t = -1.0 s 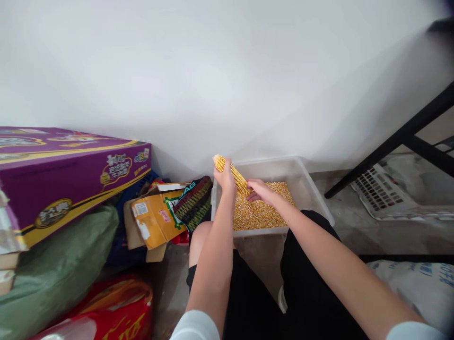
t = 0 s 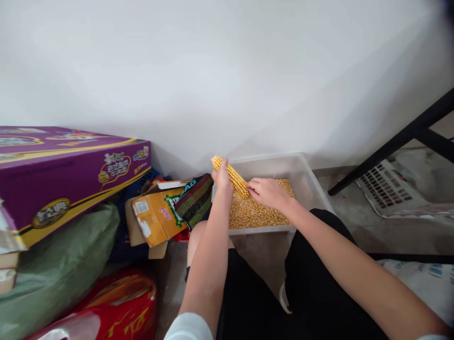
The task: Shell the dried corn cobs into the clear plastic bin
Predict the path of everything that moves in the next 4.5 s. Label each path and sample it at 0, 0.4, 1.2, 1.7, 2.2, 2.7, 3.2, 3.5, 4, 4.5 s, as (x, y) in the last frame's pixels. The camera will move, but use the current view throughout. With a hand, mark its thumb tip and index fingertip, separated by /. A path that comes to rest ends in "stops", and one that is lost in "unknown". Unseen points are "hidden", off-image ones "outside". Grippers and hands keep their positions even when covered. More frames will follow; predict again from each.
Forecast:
dried yellow corn cob: (231, 177) (233, 178) (234, 180) (238, 178) (243, 177) (243, 178) (242, 178) (240, 179) (238, 178) (232, 173)
left hand: (227, 159)/(225, 163) (230, 160)/(226, 164) (228, 164)/(226, 170) (233, 160)/(231, 164) (243, 159)/(239, 163) (244, 159)/(241, 164) (242, 160)/(240, 165) (239, 161)/(236, 166) (234, 160)/(231, 164) (229, 155)/(226, 159)
right hand: (250, 189)/(249, 191) (253, 191)/(251, 191) (255, 195)/(255, 196) (254, 190)/(248, 188) (252, 195)/(242, 188) (254, 199)/(245, 193) (258, 196)/(251, 192) (258, 194)/(252, 196) (258, 194)/(252, 193) (266, 184)/(261, 184)

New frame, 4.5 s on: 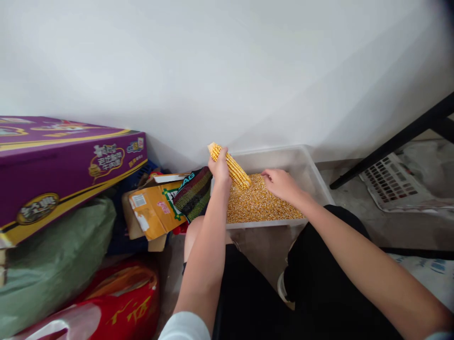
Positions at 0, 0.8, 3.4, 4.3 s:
dried yellow corn cob: (231, 166) (238, 171) (234, 176) (269, 154)
left hand: (227, 147)/(224, 151) (237, 151)/(238, 153) (239, 176)/(237, 175) (265, 170)/(261, 161)
right hand: (266, 178)/(261, 178) (260, 164)/(258, 164) (190, 205)/(173, 204) (272, 151)/(260, 153)

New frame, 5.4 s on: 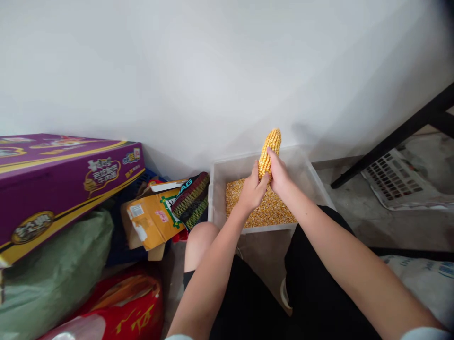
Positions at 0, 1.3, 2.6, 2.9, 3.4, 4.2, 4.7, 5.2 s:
dried yellow corn cob: (269, 156) (273, 144) (265, 156) (267, 155) (266, 155) (262, 157) (264, 159) (266, 159)
left hand: (269, 174)/(259, 162) (266, 175)/(262, 162) (263, 168)/(260, 166) (264, 169)/(263, 164) (264, 174)/(262, 161) (258, 182)/(259, 180) (259, 180)/(257, 180) (256, 172)/(256, 172)
right hand: (269, 150)/(262, 155) (270, 151)/(268, 147) (262, 154)/(263, 158) (264, 153)/(265, 157) (265, 151)/(265, 157) (258, 159)/(261, 162) (260, 159)/(262, 163) (264, 155)/(263, 160)

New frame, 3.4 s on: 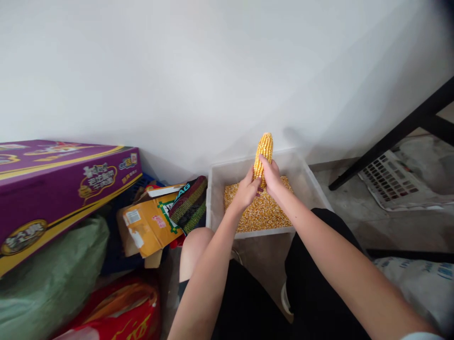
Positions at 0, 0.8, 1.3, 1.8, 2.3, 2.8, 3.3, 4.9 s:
dried yellow corn cob: (263, 159) (259, 161) (261, 163) (263, 163) (259, 159) (257, 159) (252, 163) (257, 167)
left hand: (261, 178)/(259, 165) (255, 186)/(256, 184) (256, 184)/(255, 184) (253, 176)/(253, 176) (256, 180)/(258, 175) (254, 181)/(256, 177) (252, 178)/(254, 179) (254, 178)/(260, 181)
right hand: (262, 155)/(261, 161) (255, 163)/(258, 165) (257, 163)/(259, 167) (261, 159)/(260, 164) (256, 160)/(258, 161) (254, 162)/(256, 163) (249, 169)/(252, 167) (254, 168)/(259, 171)

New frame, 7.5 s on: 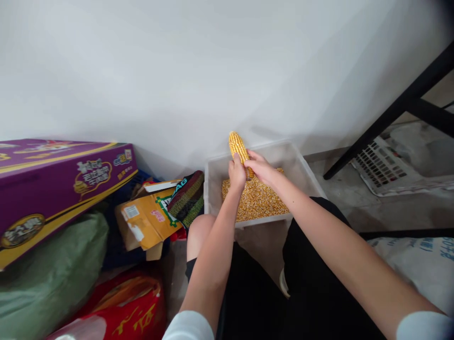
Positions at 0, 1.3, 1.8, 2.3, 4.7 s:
dried yellow corn cob: (241, 155) (252, 164) (254, 164) (252, 172) (268, 161)
right hand: (245, 165)/(240, 155) (251, 148)/(249, 155) (253, 151)/(250, 158) (249, 159)/(246, 167) (277, 145)/(267, 150)

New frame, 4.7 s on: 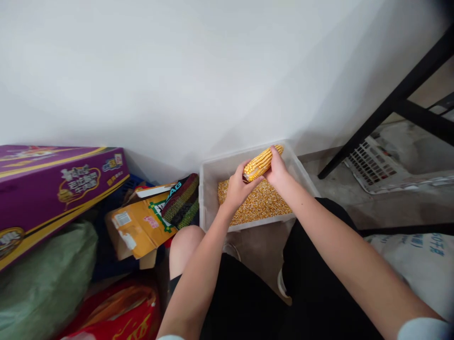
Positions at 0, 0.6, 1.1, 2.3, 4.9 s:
dried yellow corn cob: (262, 163) (258, 181) (252, 173) (248, 186) (248, 191)
left hand: (262, 178)/(251, 161) (254, 168)/(254, 160) (259, 188)/(250, 166) (256, 191)/(256, 175) (257, 196)/(252, 192)
right hand: (270, 148)/(262, 153) (257, 149)/(251, 161) unknown

